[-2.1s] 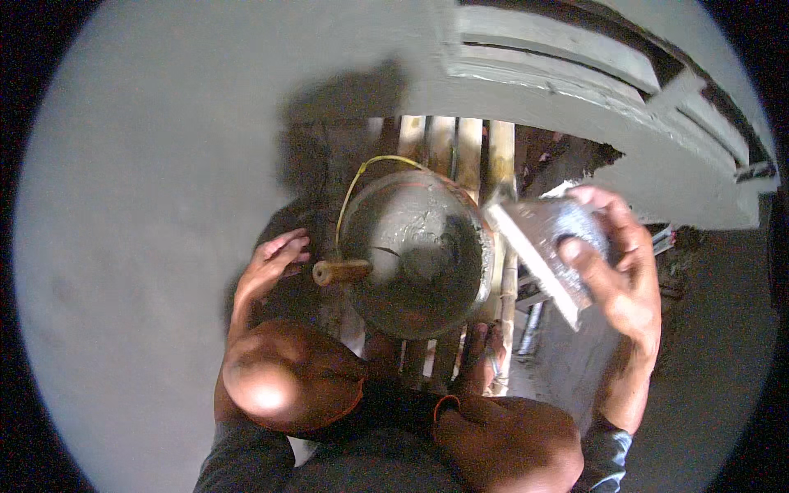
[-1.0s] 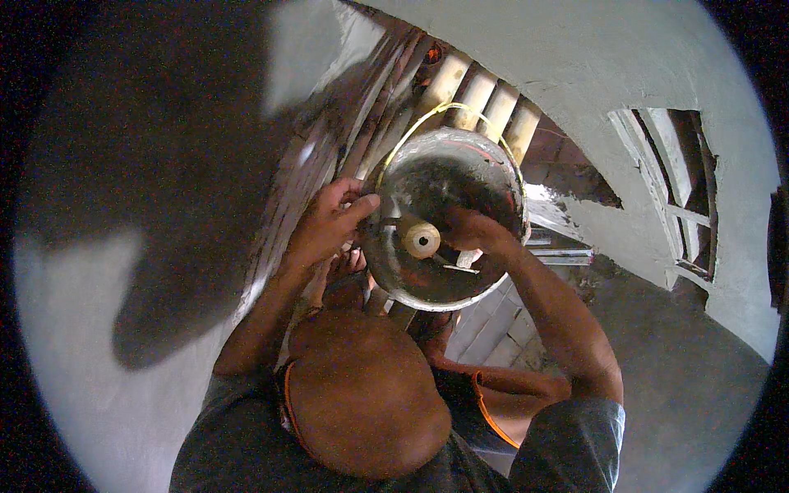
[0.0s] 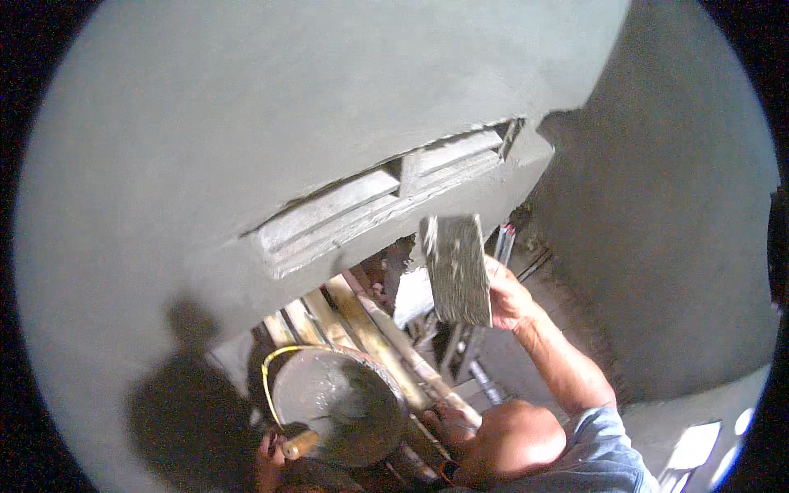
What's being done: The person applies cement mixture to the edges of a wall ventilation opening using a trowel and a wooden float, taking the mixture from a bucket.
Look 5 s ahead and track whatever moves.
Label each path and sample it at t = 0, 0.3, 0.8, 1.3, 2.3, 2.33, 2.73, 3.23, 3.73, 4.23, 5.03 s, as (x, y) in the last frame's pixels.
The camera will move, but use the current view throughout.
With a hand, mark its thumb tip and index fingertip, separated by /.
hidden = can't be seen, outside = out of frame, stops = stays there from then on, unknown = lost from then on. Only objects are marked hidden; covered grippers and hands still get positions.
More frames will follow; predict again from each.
wooden float: (457, 270) (441, 206) (446, 154) (437, 143) (494, 124) (499, 119) (494, 151) (486, 138) (433, 151) (489, 139) (425, 155)
left hand: (267, 442)/(263, 435) (222, 431)/(200, 403) (188, 400)/(169, 385) (193, 392)/(176, 378) (191, 402)/(178, 392) (190, 401)/(177, 391) (191, 402)/(180, 395) (190, 412)/(178, 403) stops
right hand: (478, 269)/(447, 251) (462, 219)/(443, 196) (462, 167)/(444, 146) (445, 149)/(440, 141) (492, 127)/(498, 125) (495, 122)/(502, 119) (505, 162)/(497, 145) (505, 149)/(498, 132) (448, 164)/(434, 143) (503, 150)/(499, 137) (442, 165)/(426, 141)

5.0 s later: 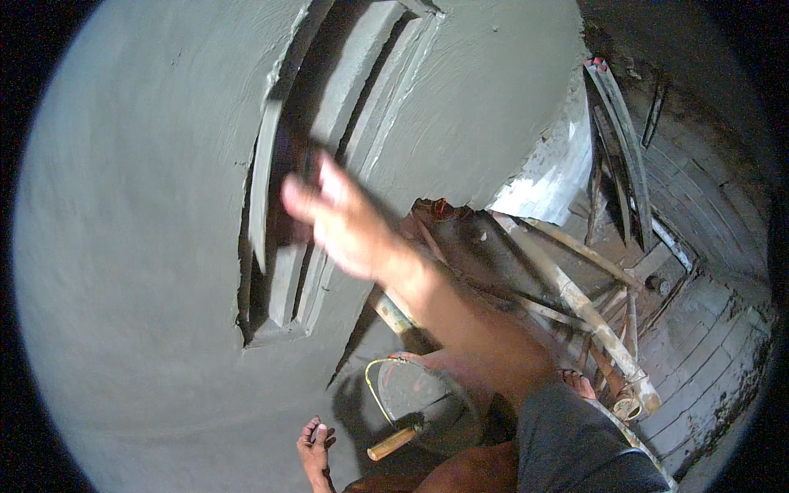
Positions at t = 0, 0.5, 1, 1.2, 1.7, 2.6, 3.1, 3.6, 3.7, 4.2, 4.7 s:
wooden float: (276, 185) (341, 13) (310, 182) (335, 65) outside (276, 102) (142, 112) (353, 20) (343, 17) (300, 211) (264, 222)
left hand: (321, 426)/(319, 421) (325, 432)/(322, 428) (328, 436)/(325, 435) (327, 442)/(322, 440) (338, 438)/(336, 433) (341, 434)/(340, 429) (340, 441)/(340, 437) (339, 446)/(340, 445) stops
right hand: (292, 183)/(285, 145) outside (318, 188)/(328, 154) (331, 93)/(354, 71) (312, 24)/(332, 1) (294, 109)/(301, 82) (187, 117)/(177, 74) (397, 6)/(362, 5) (387, 0)/(352, 1) (316, 192)/(297, 181) (276, 208)/(260, 199)

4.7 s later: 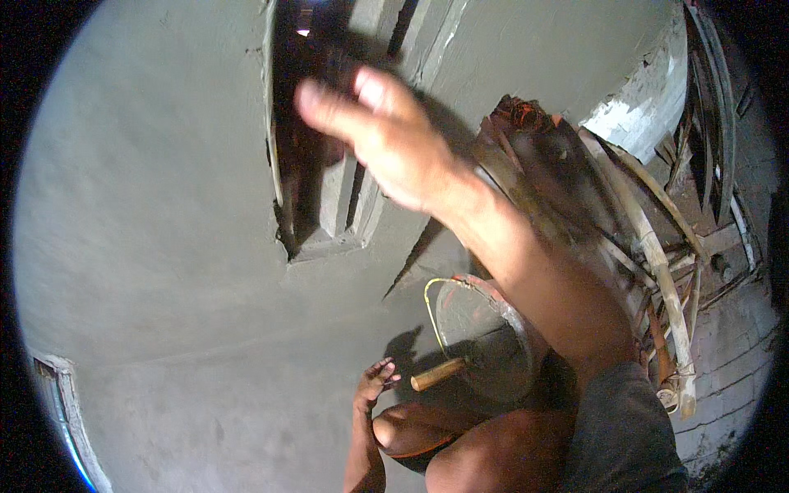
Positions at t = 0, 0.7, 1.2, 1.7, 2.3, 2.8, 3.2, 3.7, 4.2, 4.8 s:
wooden float: (291, 117) (462, 266) (367, 335) (410, 357) (436, 331) (450, 330) (445, 337) (456, 332) (455, 335) (446, 340)
metal trowel with wooden handle: (454, 366) (454, 366) (454, 366) (459, 355) (466, 341) (503, 318) (515, 320) (516, 308) (529, 338) (534, 350)
left hand: (389, 366)/(390, 362) (376, 368)/(375, 368) (384, 356)/(396, 335) (394, 336)/(415, 306) (460, 365)/(436, 351) (450, 358)/(461, 336) (437, 365)/(453, 341) (448, 360)/(464, 340) (447, 359)/(461, 342) (449, 359)/(454, 341)
right hand: (303, 96)/(289, 90) (484, 246)/(462, 220) (370, 335)/(364, 315) (395, 347)/(395, 351) (477, 355)/(469, 345) (509, 312)/(501, 293) (527, 322)/(515, 303) (529, 308)/(517, 288) (542, 337)/(527, 316) (548, 388)/(546, 355)

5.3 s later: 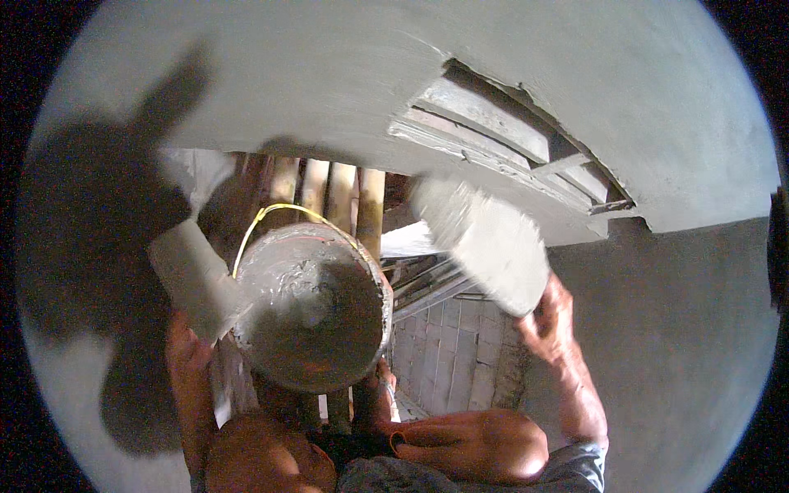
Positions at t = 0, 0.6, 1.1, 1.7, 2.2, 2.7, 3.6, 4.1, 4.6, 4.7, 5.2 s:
wooden float: (200, 281) (207, 284) (207, 288) (205, 297) hidden hidden hidden hidden hidden hidden hidden
metal trowel with wooden handle: (491, 250) (566, 134) (624, 144) (544, 134) (550, 119) (575, 121) (532, 91) (605, 125) (477, 144) (482, 140) (526, 133)
left hand: (206, 300)/(207, 276) (214, 307)/(213, 283) (214, 313)/(212, 288) (209, 322)/(208, 299) unknown
right hand: (515, 308)/(526, 284) (594, 222)/(591, 205) (597, 237)/(609, 221) (561, 207)/(576, 189) (566, 202)/(579, 180) (603, 214)/(606, 189) (597, 193)/(588, 171) (588, 219)/(596, 195) (493, 218)/(511, 193) (498, 213)/(515, 189) (536, 206)/(551, 187)

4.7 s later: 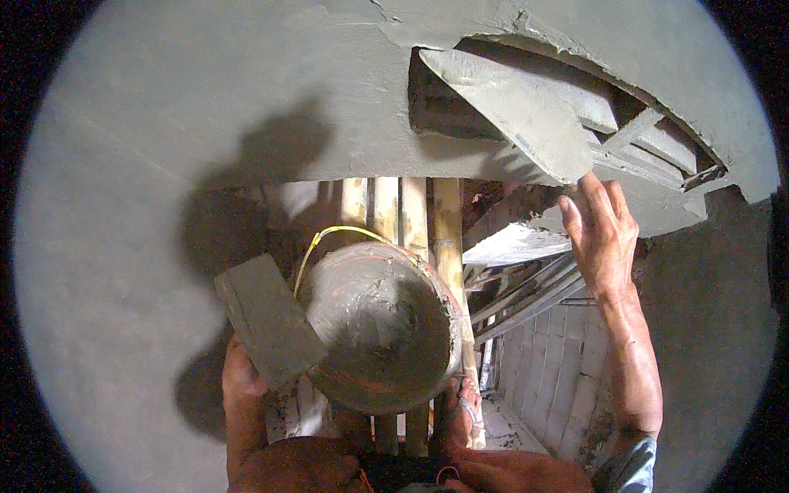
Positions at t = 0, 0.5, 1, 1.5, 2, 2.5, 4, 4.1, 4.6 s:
metal trowel with wooden handle: (528, 120) (575, 98) (626, 119) (694, 50) (552, 119) (645, 115) (582, 82) (594, 74) (631, 90)
right hand: (567, 205)/(581, 171) (610, 188)/(622, 160) (674, 211)/(675, 176) (716, 149)/(703, 116) (600, 205)/(608, 169) (666, 205)/(676, 180) (609, 180)/(618, 146) (623, 175)/(633, 147) (686, 195)/(685, 167)

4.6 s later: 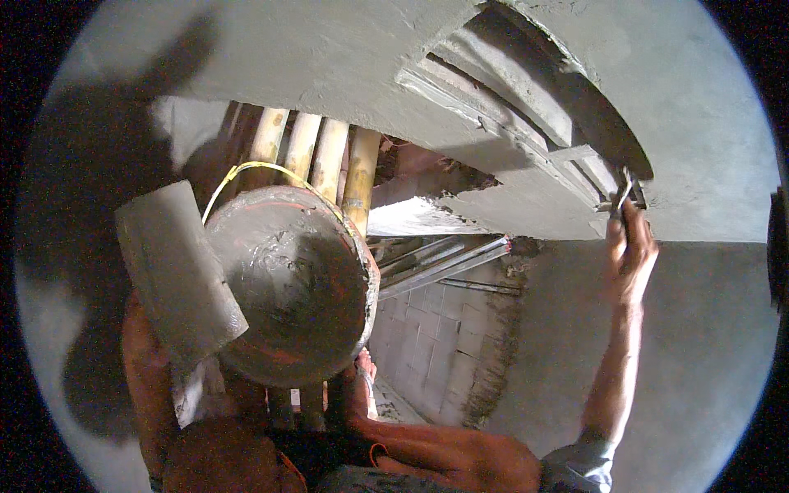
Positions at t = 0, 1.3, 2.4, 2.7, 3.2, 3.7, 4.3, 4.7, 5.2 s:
metal trowel with wooden handle: (602, 126) (597, 113) (616, 180) (446, 255) (300, 270) (312, 260) (293, 296) (296, 292) (300, 328)
right hand: (620, 220)/(623, 199) (589, 200)/(602, 186) (605, 263)/(616, 250) (514, 313)/(509, 289) (363, 306)/(356, 291) (360, 304)/(357, 287) (347, 326)/(336, 305) (348, 329)/(344, 318) (355, 351)/(353, 344)

